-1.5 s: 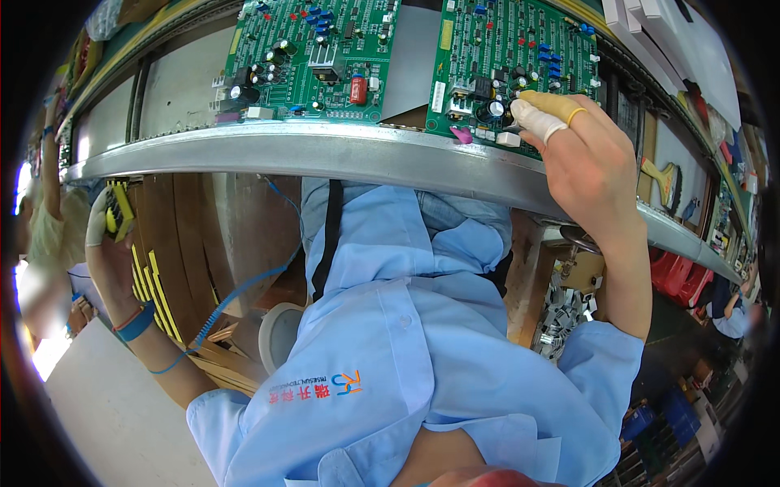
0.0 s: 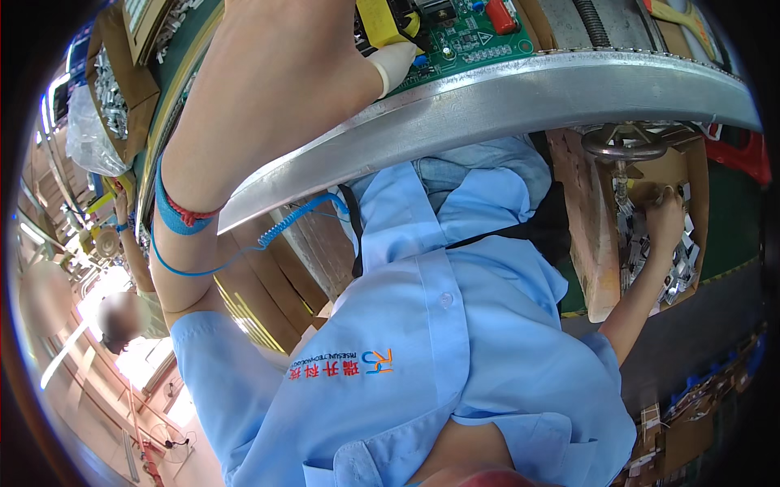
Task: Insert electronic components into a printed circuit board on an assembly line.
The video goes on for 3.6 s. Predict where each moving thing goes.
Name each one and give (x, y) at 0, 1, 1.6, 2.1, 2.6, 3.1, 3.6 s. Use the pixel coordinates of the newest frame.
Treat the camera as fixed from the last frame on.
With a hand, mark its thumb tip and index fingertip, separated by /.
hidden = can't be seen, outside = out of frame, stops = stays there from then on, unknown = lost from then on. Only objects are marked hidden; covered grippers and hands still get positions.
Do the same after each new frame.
small finned metal heatsink: hidden hidden (735, 194) hidden (229, 128) (243, 137) (250, 135)
yellow and black transformer: (385, 22) (415, 29) outside outside hidden hidden hidden
yellow and black transformer: hidden hidden hidden (252, 291) (256, 294) (251, 301) (219, 283)
left hand: (401, 46)/outside (363, 29)/(362, 25) (296, 72)/(243, 32) (250, 297)/(245, 291) (257, 294)/(251, 282) (255, 299)/(251, 287) (201, 285)/(203, 268)
right hand: (652, 199)/(665, 187) (667, 212)/(677, 197) (727, 185)/(726, 164) unknown

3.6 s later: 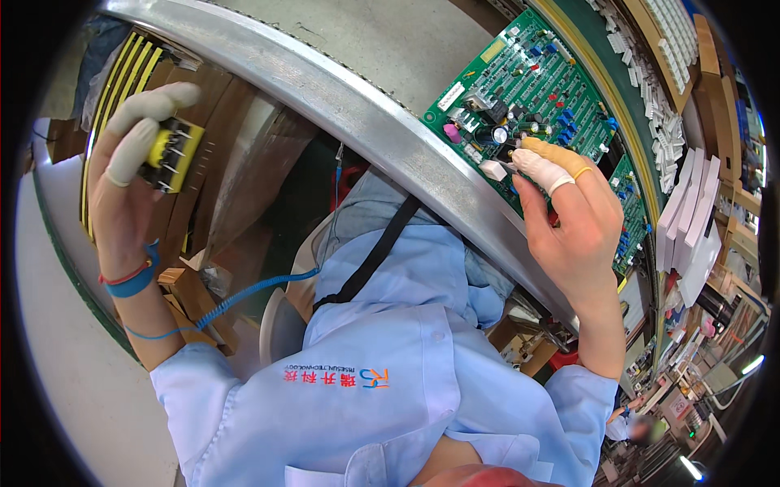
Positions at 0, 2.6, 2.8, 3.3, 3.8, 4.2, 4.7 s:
small finned metal heatsink: (512, 156) hidden hidden hidden hidden (572, 212) (572, 212)
yellow and black transformer: (171, 153) (578, 217) (569, 213) (583, 229) (587, 221) stops
left hand: (138, 125)/(166, 97) (545, 178)/(589, 158) (556, 184)/(574, 153) (556, 190)/(591, 179) (551, 163)/(616, 139) (491, 35)/outside (528, 63)/(495, 23)
right hand: (522, 183)/(526, 157) (650, 217)/(664, 201) (647, 225)/(664, 209) (649, 224)/(665, 209) (639, 228)/(656, 217) (559, 266)/(562, 250) (543, 283)/(553, 271)

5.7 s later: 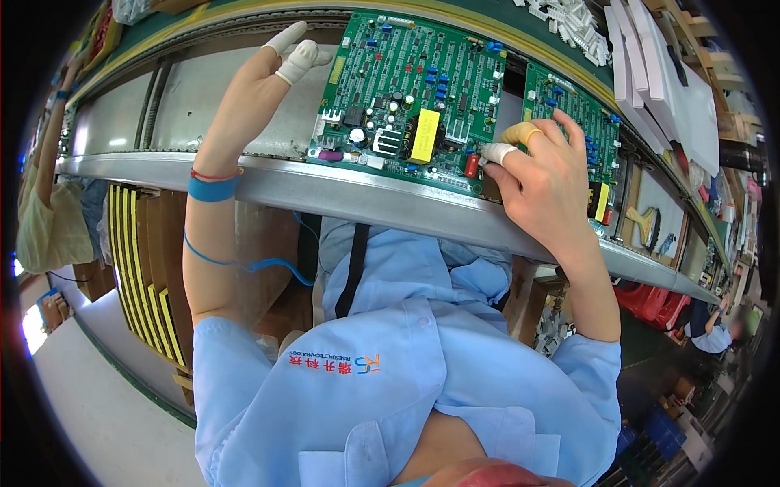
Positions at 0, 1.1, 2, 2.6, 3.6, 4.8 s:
small finned metal heatsink: hidden hidden hidden (567, 196) (661, 243) hidden
small finned metal heatsink: (388, 141) (388, 141) (388, 141) (409, 153) (607, 219) hidden
yellow and black transformer: (600, 201) (600, 201) (595, 202) (593, 202) (675, 252) hidden
yellow and black transformer: (424, 135) (424, 135) (424, 135) (445, 146) (630, 222) hidden
green circuit board: (575, 140) (575, 140) (575, 140) (594, 167) (668, 219) (735, 258)
green circuit board: (411, 97) (411, 97) (411, 97) (458, 101) (607, 170) (702, 235)
left hand: (314, 51)/(306, 29) (300, 53)/(298, 27) (310, 54)/(303, 37) (310, 74)/(314, 37) (462, 122)/(474, 77) (407, 145)/(434, 126)
right hand: (499, 162)/(499, 160) (499, 166)/(498, 158) (523, 186)/(518, 169) (348, 251)/(328, 222) (527, 213)/(527, 209) (667, 244)/(666, 238)

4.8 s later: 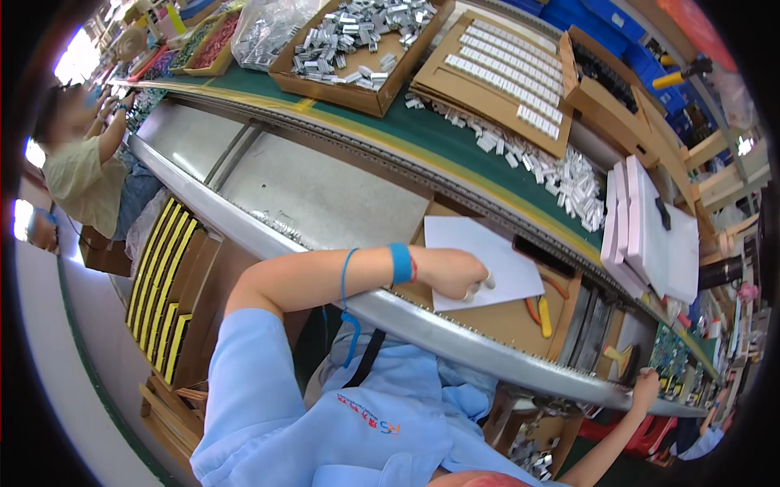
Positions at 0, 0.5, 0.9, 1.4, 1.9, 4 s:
left hand: (466, 296)/(486, 285) (486, 317)/(494, 283) (490, 322)/(523, 251) (491, 325)/(533, 265) (494, 321)/(535, 261) (508, 318)/(554, 266)
right hand: (646, 373)/(646, 369) (494, 309)/(499, 286) (473, 330)/(492, 318) (484, 336)/(490, 324) (485, 334)/(497, 320) (502, 331)/(498, 314)

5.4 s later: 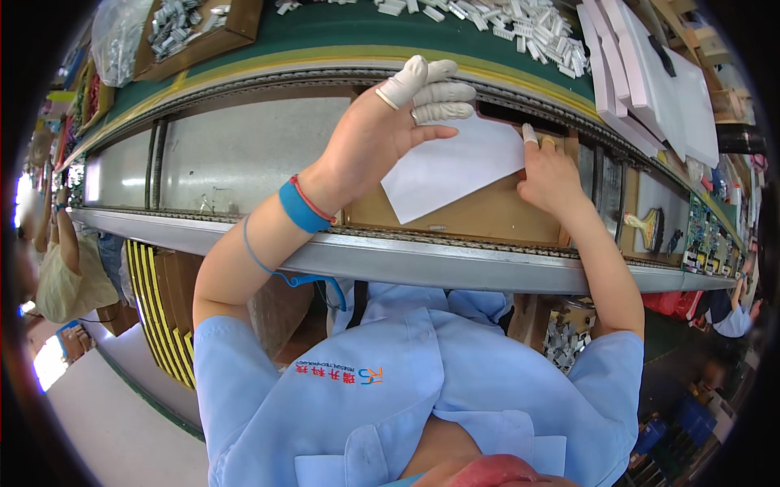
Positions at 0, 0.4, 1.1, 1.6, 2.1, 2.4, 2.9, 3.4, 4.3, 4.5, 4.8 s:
orange-handled cutting pliers: hidden (586, 167) (403, 148) (399, 161) (414, 178) (442, 149) (434, 163) (434, 159) (499, 107) (521, 97) (501, 164)
left hand: (410, 55)/(453, 69) (324, 27)/(452, 44) (333, 29)/(456, 36) (331, 38)/(438, 21) (333, 52)/(438, 21) (412, 84)/outside (425, 114)/(423, 4) (429, 120)/(448, 24) (408, 96)/(443, 24) (404, 94)/(448, 30) (409, 98)/(453, 31)
right hand: (525, 184)/(532, 131) (610, 189)/(615, 178) (441, 205)/(405, 188) (444, 219)/(399, 211) (438, 246)/(428, 234) (480, 252)/(420, 228) (470, 242)/(409, 230) (478, 228)/(415, 228) (536, 189)/(447, 164) (540, 177)/(471, 140) (507, 191)/(513, 154)

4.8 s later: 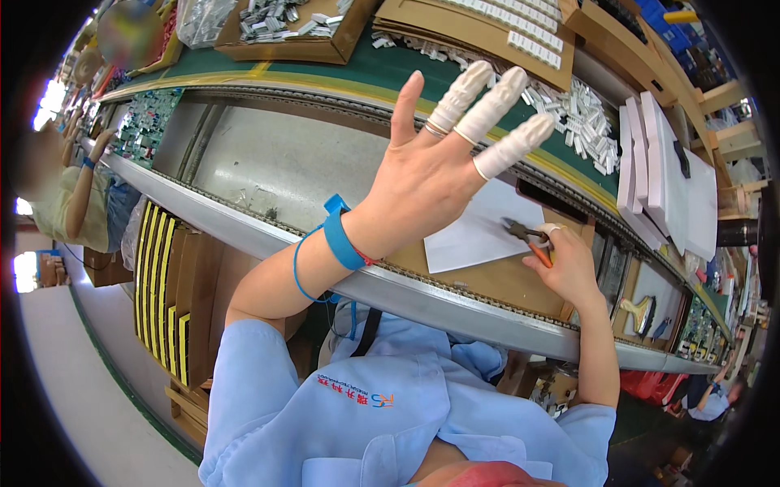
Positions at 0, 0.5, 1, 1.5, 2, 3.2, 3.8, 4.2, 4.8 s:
orange-handled cutting pliers: (528, 237) (534, 251) (530, 254) (530, 254) (530, 254) hidden hidden hidden hidden
green circuit board: (150, 125) (150, 125) (202, 134) (191, 138) (231, 134) (548, 250) (541, 243) stops
green circuit board: (129, 125) (129, 125) (150, 136) (160, 126) (193, 118) (422, 205) stops
small white plastic connector: hidden hidden hidden hidden hidden hidden hidden (542, 97) (537, 131)
left hand: (475, 166)/(533, 124) (467, 145)/(496, 78) (170, 104)/(150, 98) (166, 107)/(155, 92) (202, 104)/(187, 95) (477, 229)/(489, 168) (463, 82)/(470, 74) (453, 82)/(464, 63) (432, 76)/(441, 64)
right hand: (526, 262)/(538, 230) (539, 280)/(545, 233) (563, 245)/(562, 232) (590, 226)/(577, 198) (619, 248)/(597, 210) (651, 265)/(637, 218) (655, 140)/(652, 123) (539, 110)/(553, 107) (542, 127)/(543, 121)

